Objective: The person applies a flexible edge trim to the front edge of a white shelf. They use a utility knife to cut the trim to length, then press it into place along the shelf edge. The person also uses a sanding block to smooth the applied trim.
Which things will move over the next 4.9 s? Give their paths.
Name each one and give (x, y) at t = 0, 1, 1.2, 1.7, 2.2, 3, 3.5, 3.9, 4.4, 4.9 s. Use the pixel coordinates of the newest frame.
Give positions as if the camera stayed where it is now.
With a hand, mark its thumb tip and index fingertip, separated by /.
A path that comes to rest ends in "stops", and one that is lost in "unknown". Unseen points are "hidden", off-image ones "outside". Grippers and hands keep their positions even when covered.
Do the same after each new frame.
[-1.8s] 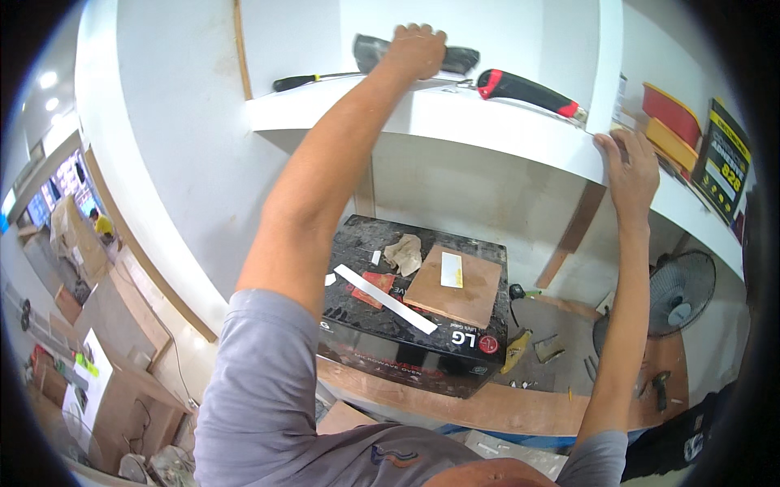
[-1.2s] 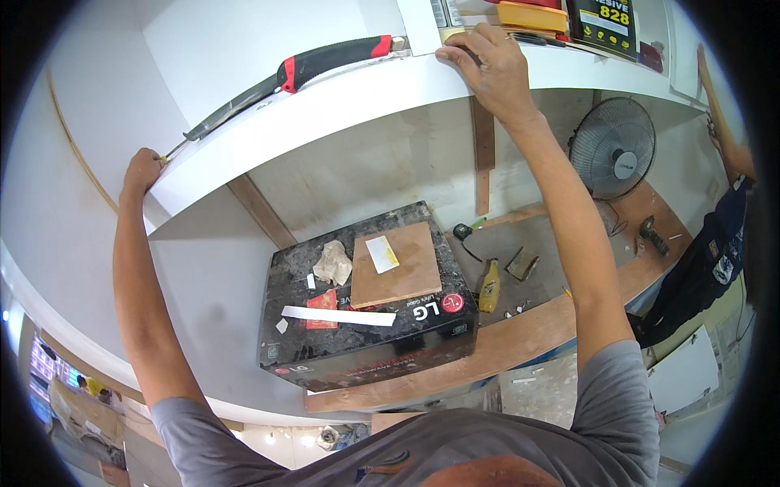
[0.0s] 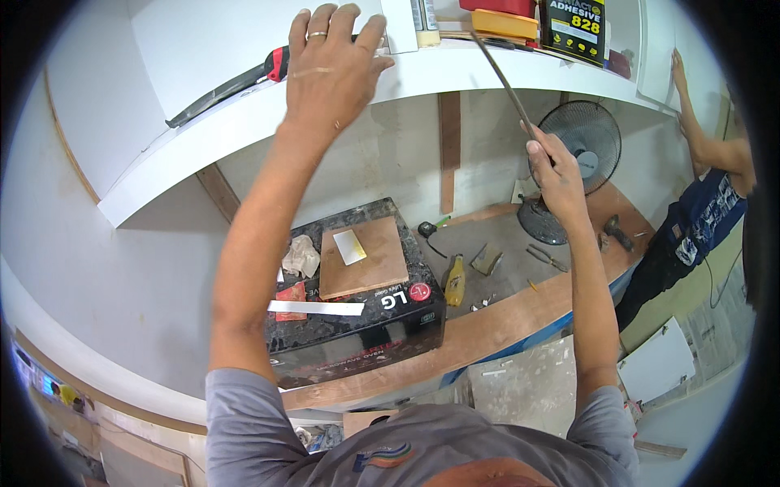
red and black utility knife: (284, 62) (330, 45) stops
metal file with black and yellow handle: (513, 97) (472, 68) (471, 60) (467, 58) (468, 52) (468, 51) (460, 50) (455, 48) (464, 52) (445, 49)
left hand: (382, 59)/(378, 24) (348, 52)/(337, 37) stops
right hand: (530, 143)/(527, 127) (499, 82)/(490, 61) (500, 70)/(487, 51) (498, 64)/(485, 51) (493, 55)/(491, 46) (492, 52)/(491, 44) (485, 50)/(485, 43) (481, 47)/(480, 40) (485, 53)/(485, 43) (472, 47)/(471, 40)

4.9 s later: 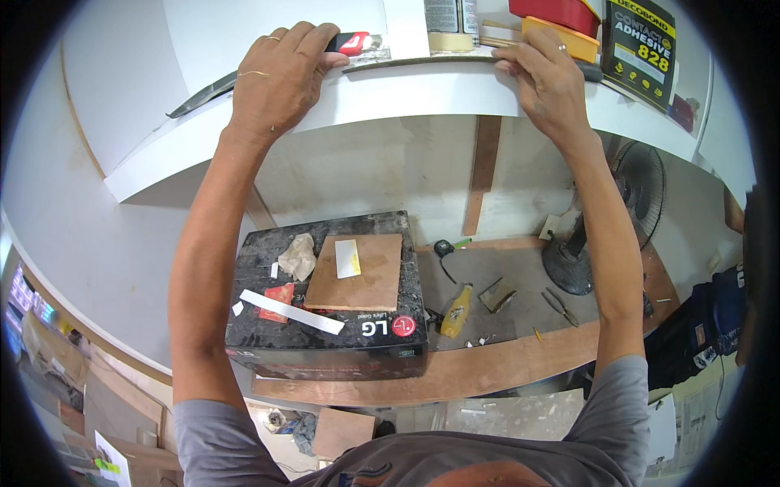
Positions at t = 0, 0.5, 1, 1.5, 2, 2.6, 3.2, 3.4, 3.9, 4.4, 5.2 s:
metal file with black and yellow handle: (475, 58) (483, 63) (485, 63) (472, 59) (495, 66) (492, 65) (485, 64) (491, 61) (474, 57) (489, 64) (480, 62)
right hand: (507, 61)/(506, 51) (509, 71)/(511, 58) (514, 71)/(515, 63) (510, 63)/(508, 55) (522, 67)/(518, 57) (523, 71)/(520, 58) (516, 73)/(514, 61) (524, 67)/(518, 53) (508, 63)/(502, 51) (519, 70)/(517, 60) (512, 68)/(510, 58)

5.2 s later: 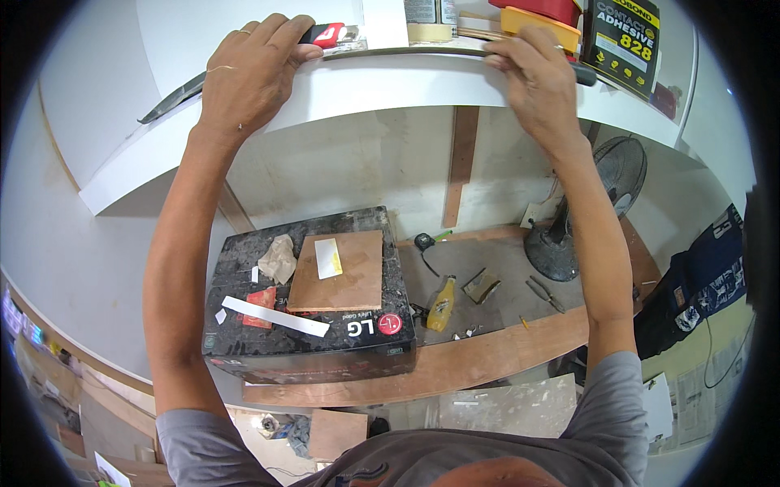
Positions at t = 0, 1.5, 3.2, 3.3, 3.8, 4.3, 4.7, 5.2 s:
metal file with black and yellow handle: (461, 51) (465, 52) (461, 46) (462, 48) (454, 51) (447, 50) (454, 50) (497, 91)
right hand: (494, 57)/(492, 47) (495, 56)/(491, 45) (498, 51)/(493, 39) (500, 53)/(493, 40) (488, 57)/(483, 44) (486, 55)/(481, 45) (491, 54)/(487, 43) (538, 91)/(538, 77)

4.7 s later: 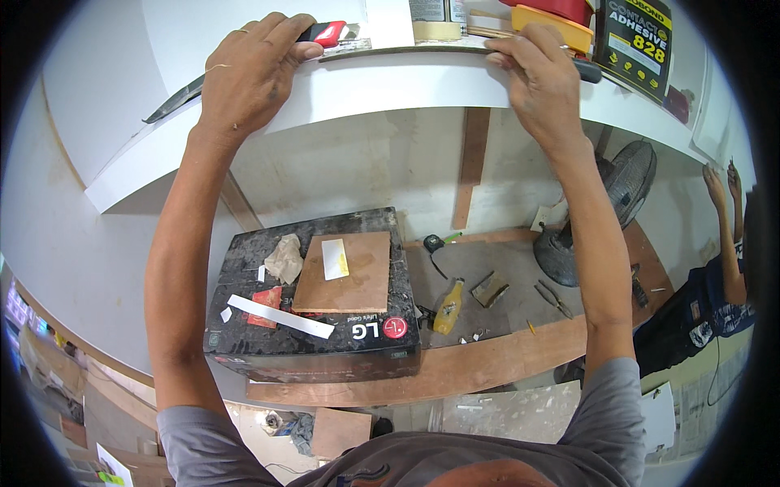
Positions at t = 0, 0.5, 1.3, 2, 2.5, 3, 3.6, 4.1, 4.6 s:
red and black utility knife: (292, 39) (290, 41) (253, 45) (228, 102) (314, 24) (346, 29) (339, 27) (296, 39) (264, 49)
metal file with black and yellow handle: (463, 49) (508, 92) (515, 34) (559, 51) stops
left hand: (310, 42)/(308, 24) (306, 44)/(307, 25) (283, 50)/(276, 24) (273, 94)/(243, 82) (370, 29)/(323, 29) (386, 45)/(341, 39) (382, 52)/(337, 41) (354, 16)/(323, 23) (301, 37)/(274, 42)
right hand: (502, 53)/(497, 42) (551, 93)/(551, 77) (538, 37)/(543, 33) (447, 31)/(461, 18) (418, 43)/(434, 42) (416, 43)/(424, 38) (402, 38)/(431, 44) (381, 45)/(431, 44) (420, 35)/(421, 38)

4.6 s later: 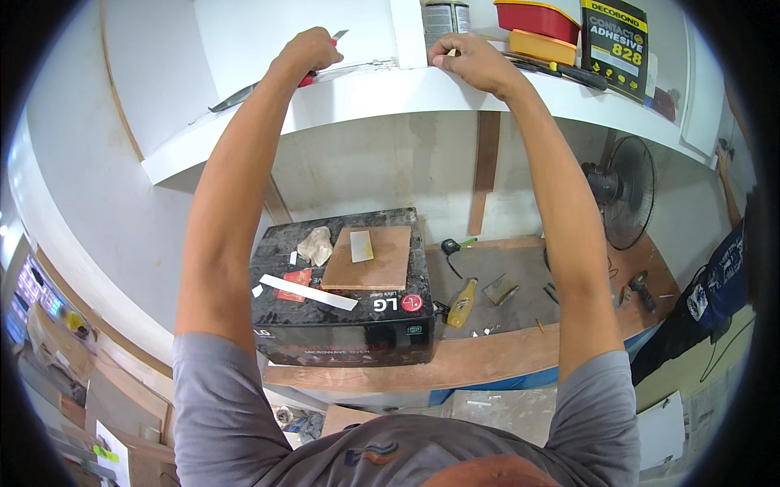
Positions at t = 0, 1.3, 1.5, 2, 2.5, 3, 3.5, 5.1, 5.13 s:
red and black utility knife: (317, 63) (341, 67) stops
left hand: (342, 56)/(320, 58) outside (307, 5)/(311, 22) (274, 66)/(266, 54) (414, 101)/(418, 62) (412, 103)/(416, 79) (408, 40)/(367, 34) (407, 63)/(377, 56) (408, 63)/(380, 56)
right hand: (433, 59)/(435, 61) (458, 44)/(458, 32) (419, 63)/(434, 58) (411, 73)/(425, 65) (478, 54)/(480, 51) (608, 325)/(607, 330) (491, 434)/(490, 433) (501, 398)/(499, 396) (499, 398)/(497, 396)

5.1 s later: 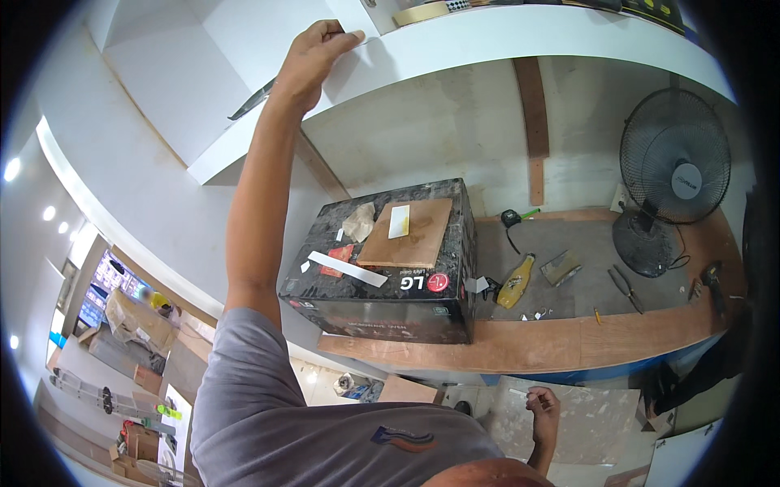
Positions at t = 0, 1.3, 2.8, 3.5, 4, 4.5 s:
left hand: (368, 37)/(352, 36) (394, 29)/(360, 37) (381, 37)/(352, 39) (364, 40)/(356, 41) (359, 38)/(347, 30) (372, 70)/(373, 45)
right hand: (531, 396)/(531, 392) (528, 377)/(524, 386) (547, 406)/(546, 410) (552, 405)/(552, 408) (449, 117)/(422, 70) (431, 75)/(395, 49)

